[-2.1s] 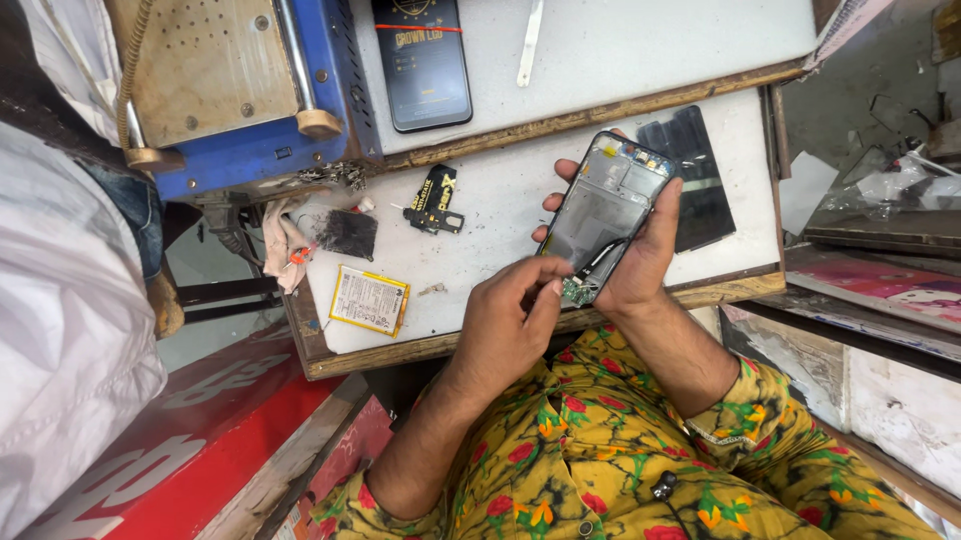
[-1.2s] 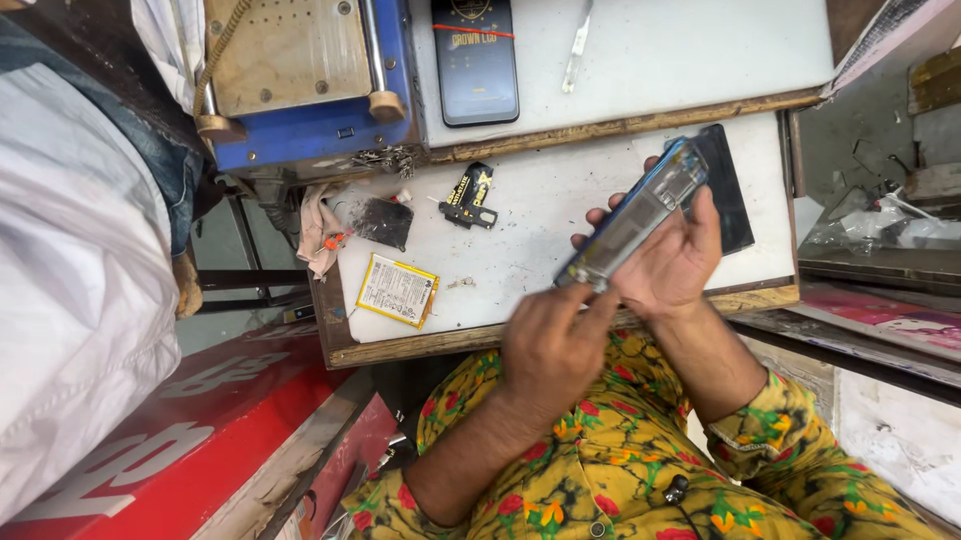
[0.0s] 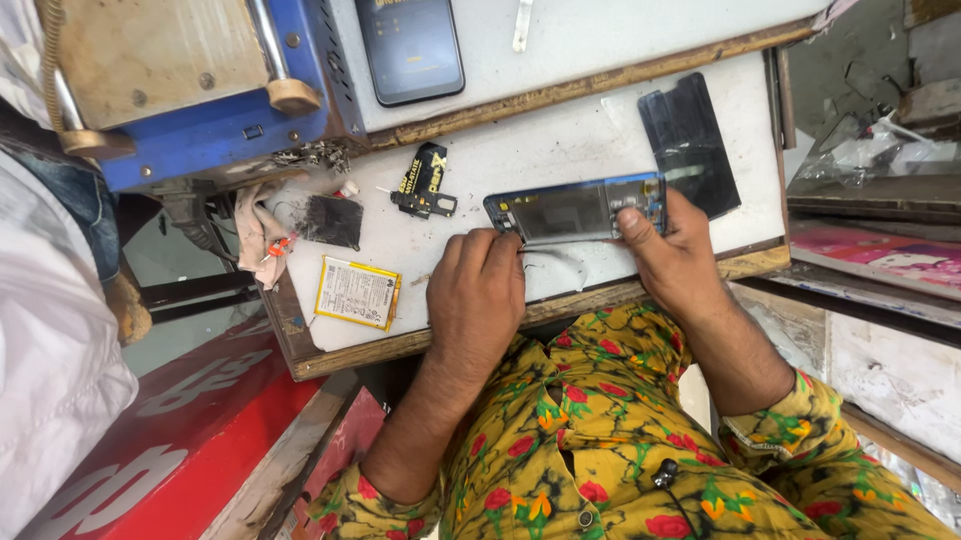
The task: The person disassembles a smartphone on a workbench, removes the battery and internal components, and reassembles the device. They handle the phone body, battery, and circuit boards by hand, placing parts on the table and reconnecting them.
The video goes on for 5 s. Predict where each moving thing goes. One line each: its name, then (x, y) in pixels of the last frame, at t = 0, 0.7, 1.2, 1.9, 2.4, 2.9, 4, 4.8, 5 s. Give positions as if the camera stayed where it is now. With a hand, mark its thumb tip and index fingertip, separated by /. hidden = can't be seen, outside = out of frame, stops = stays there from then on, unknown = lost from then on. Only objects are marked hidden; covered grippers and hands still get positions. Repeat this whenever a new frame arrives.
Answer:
blue phone chassis: (575, 210) (573, 201) (565, 203) (552, 206) (552, 199) (525, 198) stops
green circuit board with black flex cable: (538, 252) (547, 253) (533, 258) (510, 255) (494, 247) (492, 235) (492, 235) (489, 233) (484, 244)
thin white antenna cable: hidden hidden hidden hidden (567, 250) (536, 241) (530, 241) (532, 240) hidden
left hand: (518, 255)/(513, 235) (518, 253)/(515, 243) (517, 255)/(512, 247) (527, 262)/(512, 245) (509, 256)/(496, 240) (511, 235)/(503, 224) (506, 235)/(503, 222) (503, 232)/(500, 221) (503, 240)/(497, 225)
right hand: (627, 215)/(613, 203) (619, 200)/(609, 188) (611, 205)/(603, 190) (594, 220)/(596, 198) (591, 219)/(611, 152) (523, 251)/(530, 234) (515, 253)/(530, 234) (512, 249)/(526, 240) (510, 253)/(521, 239)

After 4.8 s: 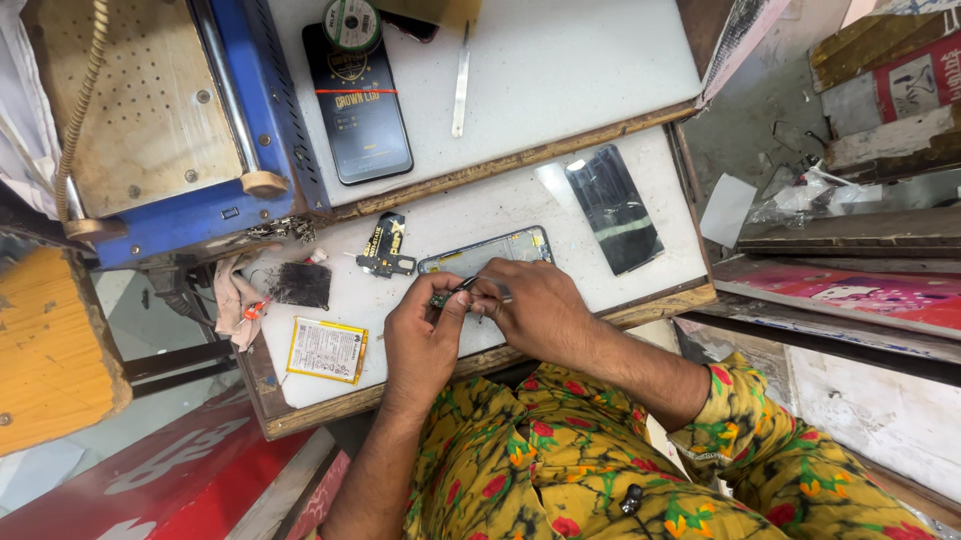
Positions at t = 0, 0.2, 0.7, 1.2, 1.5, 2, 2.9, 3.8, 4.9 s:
green circuit board with black flex cable: (451, 294) (446, 304) (458, 299) (469, 295) (469, 293) (481, 286) (489, 271) (485, 252) (479, 217)
thin white antenna cable: (490, 297) hidden hidden hidden hidden hidden (504, 299) (503, 297) (519, 275)
left hand: (463, 292)/(460, 282) (463, 300)/(458, 287) (474, 304)/(458, 286) (480, 312)/(462, 293) (482, 312)/(466, 303) (484, 302)/(472, 296) (488, 293)/(483, 293) (498, 292)/(498, 291) (516, 285)/(505, 288)
right hand: (471, 307)/(485, 298) (470, 310)/(479, 297) (479, 304)/(488, 292) (483, 300)/(491, 294) (484, 294)/(493, 292) (492, 286)/(496, 286) (518, 317)/(515, 285) (511, 305)/(514, 297) (551, 291)/(531, 268)

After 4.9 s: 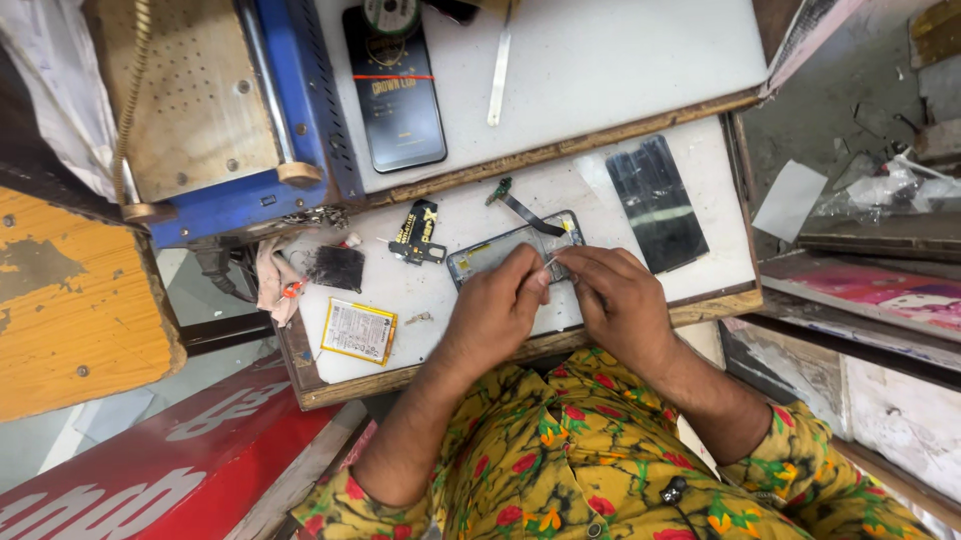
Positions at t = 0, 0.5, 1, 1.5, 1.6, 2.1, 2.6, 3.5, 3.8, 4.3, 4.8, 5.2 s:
green circuit board with black flex cable: (514, 202) (514, 202) (514, 202) (514, 202) (514, 202) (514, 202) (509, 194) (529, 292) (521, 306) stops
thin white antenna cable: (550, 262) (553, 255) (546, 259) (539, 287) (526, 294) (530, 342) (511, 343) (471, 344) (488, 309) (490, 308) stops
left hand: (546, 273)/(535, 274) (551, 261)/(542, 265) (539, 257)/(535, 272) (492, 298)/(497, 306) (511, 317)/(513, 324) (476, 358)/(483, 353) (433, 351)/(438, 345) (473, 344)/(469, 333) (499, 332)/(496, 321) (509, 357)/(505, 333) (486, 321)/(479, 314) (498, 324)/(485, 316)
right hand: (582, 280)/(563, 256) (578, 285)/(556, 260) (576, 282)/(552, 255) (578, 290)/(571, 265) (566, 322)/(557, 290) (577, 326)/(570, 322) (538, 199)/(511, 181) (541, 299)/(535, 287) (537, 316)/(522, 296) (534, 313)/(522, 279) stops

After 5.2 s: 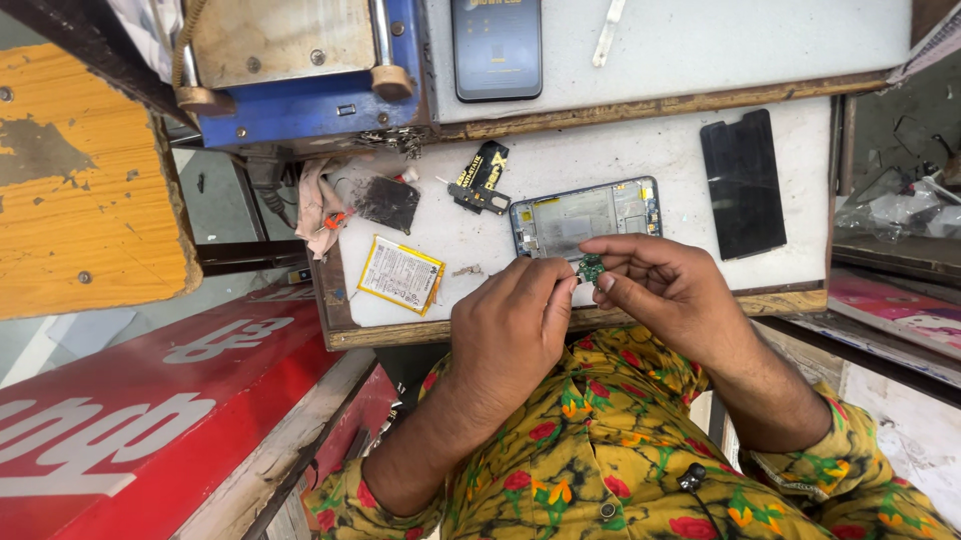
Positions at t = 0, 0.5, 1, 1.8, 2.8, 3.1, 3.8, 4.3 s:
green circuit board with black flex cable: (587, 270) (601, 271) (597, 277) (603, 275) (596, 281) stops
thin white antenna cable: (575, 261) (582, 274) (589, 285) (598, 287) (580, 290) stops
left hand: (573, 284)/(561, 273) (588, 286)/(579, 269) (586, 289)/(577, 278) (590, 287)/(582, 274) (593, 289)/(580, 278) stops
right hand: (604, 283)/(586, 245) (608, 288)/(596, 257) (607, 290)/(600, 262) (612, 287)/(601, 261) (609, 290)/(605, 266) (610, 292)/(607, 268) stops

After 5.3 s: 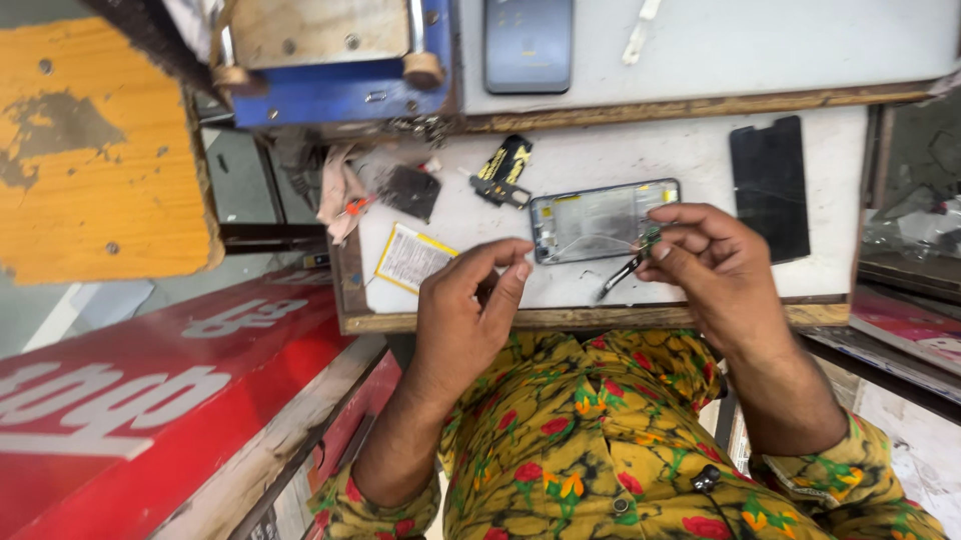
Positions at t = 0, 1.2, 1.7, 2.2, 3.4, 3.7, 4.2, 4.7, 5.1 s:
blue phone chassis: (604, 220) (604, 220) (604, 220) (604, 220) (629, 268) (596, 250) (591, 245) (593, 239) (614, 228)
green circuit board with black flex cable: (641, 251) (477, 232) (441, 183) stops
thin white antenna cable: (595, 239) hidden (415, 186) stops
small metal screwdriver bit: hidden hidden hidden hidden hidden hidden hidden (531, 233) (618, 184)
left hand: (524, 265)/(522, 244) (462, 257)/(460, 225) (505, 264)/(496, 234) (551, 264)/(555, 213) (490, 279)/(471, 264) (389, 195)/(375, 182) (421, 150)/(411, 146) (522, 241)/(527, 209) (607, 199)/(605, 179)
right hand: (662, 247)/(653, 217) (565, 257)/(562, 217) unknown

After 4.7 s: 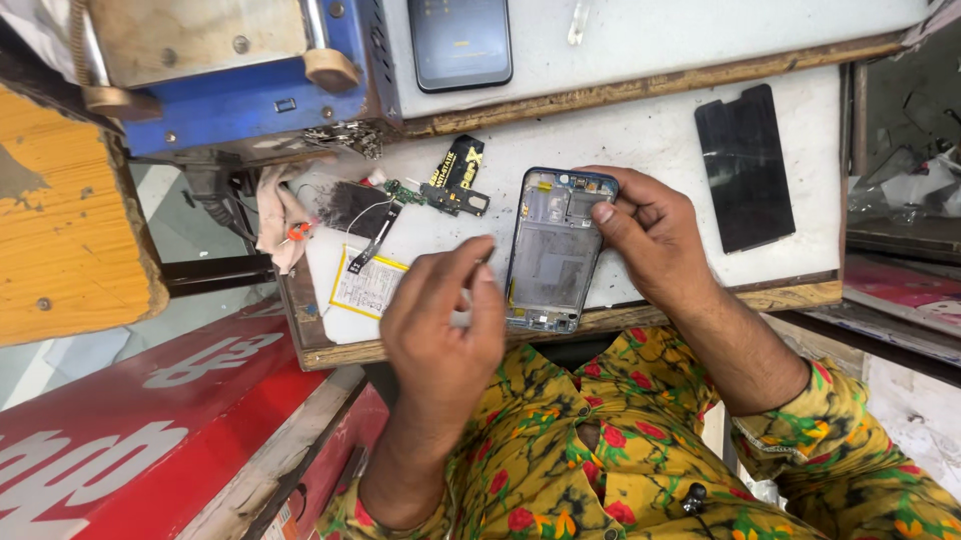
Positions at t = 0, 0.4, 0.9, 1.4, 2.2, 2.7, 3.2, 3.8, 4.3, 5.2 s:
blue phone chassis: (559, 251) (579, 236) (586, 231) (587, 232) (547, 208) (542, 207) (656, 140) (637, 252) (663, 118) (672, 136)
small metal screwdriver bit: (488, 255) (575, 193) (577, 186) (578, 186) (526, 280) (485, 252) (524, 267) hidden hidden hidden
left hand: (481, 263)/(480, 231) (566, 210)/(560, 189) (573, 203)/(563, 182) (572, 205)/(565, 183) (521, 292)/(522, 263) (473, 250)/(468, 214) (524, 283)/(522, 269) (529, 270)/(527, 253) (551, 257)/(535, 232) (551, 239)/(558, 212)
right hand: (600, 208)/(583, 179) (603, 210)/(590, 174) (601, 212)/(592, 174) (600, 211)/(590, 173) (613, 213)/(630, 131) (605, 236)/(599, 186) (612, 223)/(613, 167) (605, 230)/(611, 197) (619, 213)/(628, 155) (610, 224)/(624, 182)

